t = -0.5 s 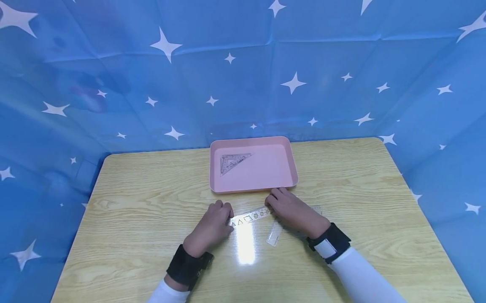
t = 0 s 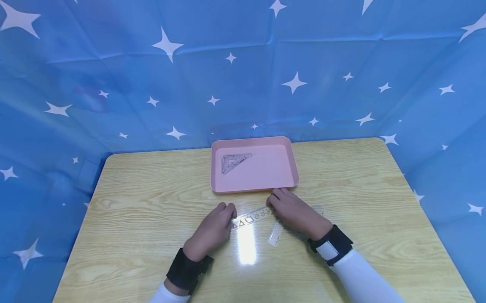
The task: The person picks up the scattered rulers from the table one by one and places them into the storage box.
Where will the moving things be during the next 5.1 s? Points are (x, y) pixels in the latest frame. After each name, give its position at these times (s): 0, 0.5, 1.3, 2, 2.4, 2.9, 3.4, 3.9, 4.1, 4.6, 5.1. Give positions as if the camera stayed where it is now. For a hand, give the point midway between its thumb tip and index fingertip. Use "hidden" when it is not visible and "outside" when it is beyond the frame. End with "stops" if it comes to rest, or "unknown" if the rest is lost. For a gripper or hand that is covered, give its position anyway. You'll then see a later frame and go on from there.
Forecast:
clear stencil ruler with shape cutouts: (260, 215) (260, 213) (258, 186) (258, 175) (256, 178) stops
left hand: (232, 218) (237, 212) (239, 191) (241, 175) (242, 177) (244, 180) (242, 180) (243, 179) (245, 178) (252, 180) (260, 196)
right hand: (270, 206) (268, 207) (275, 184) (273, 171) (271, 172) (270, 175) (270, 175) (273, 175) (276, 175) (286, 181) (296, 196)

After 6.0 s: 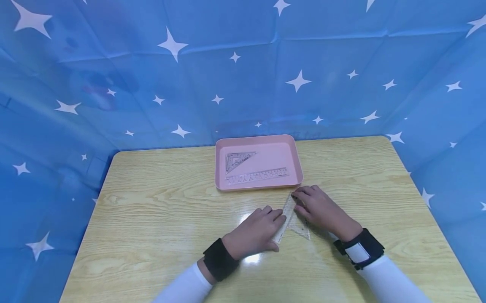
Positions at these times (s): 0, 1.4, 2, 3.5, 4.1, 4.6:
short clear straight ruler: (286, 217) (290, 214) (290, 212) (269, 195) (261, 181) (260, 174)
left hand: (280, 233) (280, 226) (281, 223) (253, 192) (248, 180) (248, 173)
right hand: (292, 199) (298, 191) (297, 191) (277, 194) (273, 179) (270, 170)

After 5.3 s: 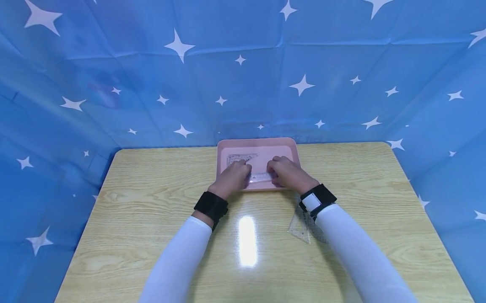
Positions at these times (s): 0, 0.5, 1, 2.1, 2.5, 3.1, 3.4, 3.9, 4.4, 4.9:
left hand: (247, 177) (248, 179) (249, 178) (256, 185) (267, 195) (280, 214) (286, 226) (294, 238) (293, 233) (295, 231)
right hand: (267, 176) (268, 177) (279, 163) (304, 170) (305, 183) (298, 201) (297, 205) stops

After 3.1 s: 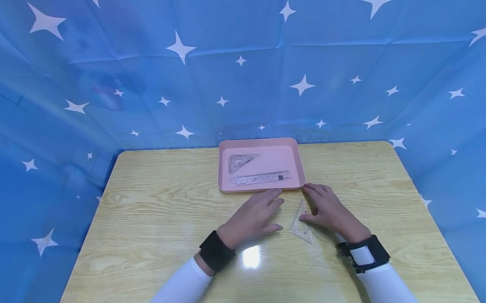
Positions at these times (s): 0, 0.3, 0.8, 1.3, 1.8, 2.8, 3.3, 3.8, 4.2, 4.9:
clear triangular set square: (302, 226) (302, 225) (303, 224) (303, 222) (303, 222) (303, 221) (304, 220) (304, 218) (301, 216) (294, 211)
left hand: (281, 214) (287, 225) (296, 237) (294, 233) (296, 230) (297, 228) (301, 230) (299, 223) (293, 221) (283, 212)
right hand: (300, 201) (298, 204) (300, 206) (300, 207) (300, 207) (303, 210) (302, 210) (303, 208) (302, 208) (294, 205)

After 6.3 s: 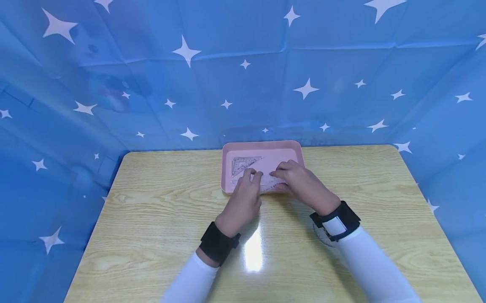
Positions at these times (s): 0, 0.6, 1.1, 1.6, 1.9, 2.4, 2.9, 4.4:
clear triangular set square: (265, 182) (255, 171) (249, 163) (246, 160) (247, 160) (247, 161) stops
left hand: (257, 184) (247, 169) (244, 163) (242, 160) (242, 159) (243, 164) (243, 166) (269, 178)
right hand: (272, 182) (262, 169) (257, 162) (254, 157) (253, 155) (252, 154) (257, 156) (308, 169)

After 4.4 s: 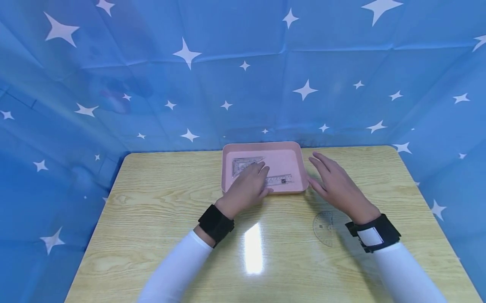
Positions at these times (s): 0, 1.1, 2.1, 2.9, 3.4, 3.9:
left hand: (268, 178) (285, 204) (299, 229) (309, 231) (306, 226) (309, 224)
right hand: (308, 169) (322, 218) (316, 219) (316, 219) (315, 220) (311, 221)

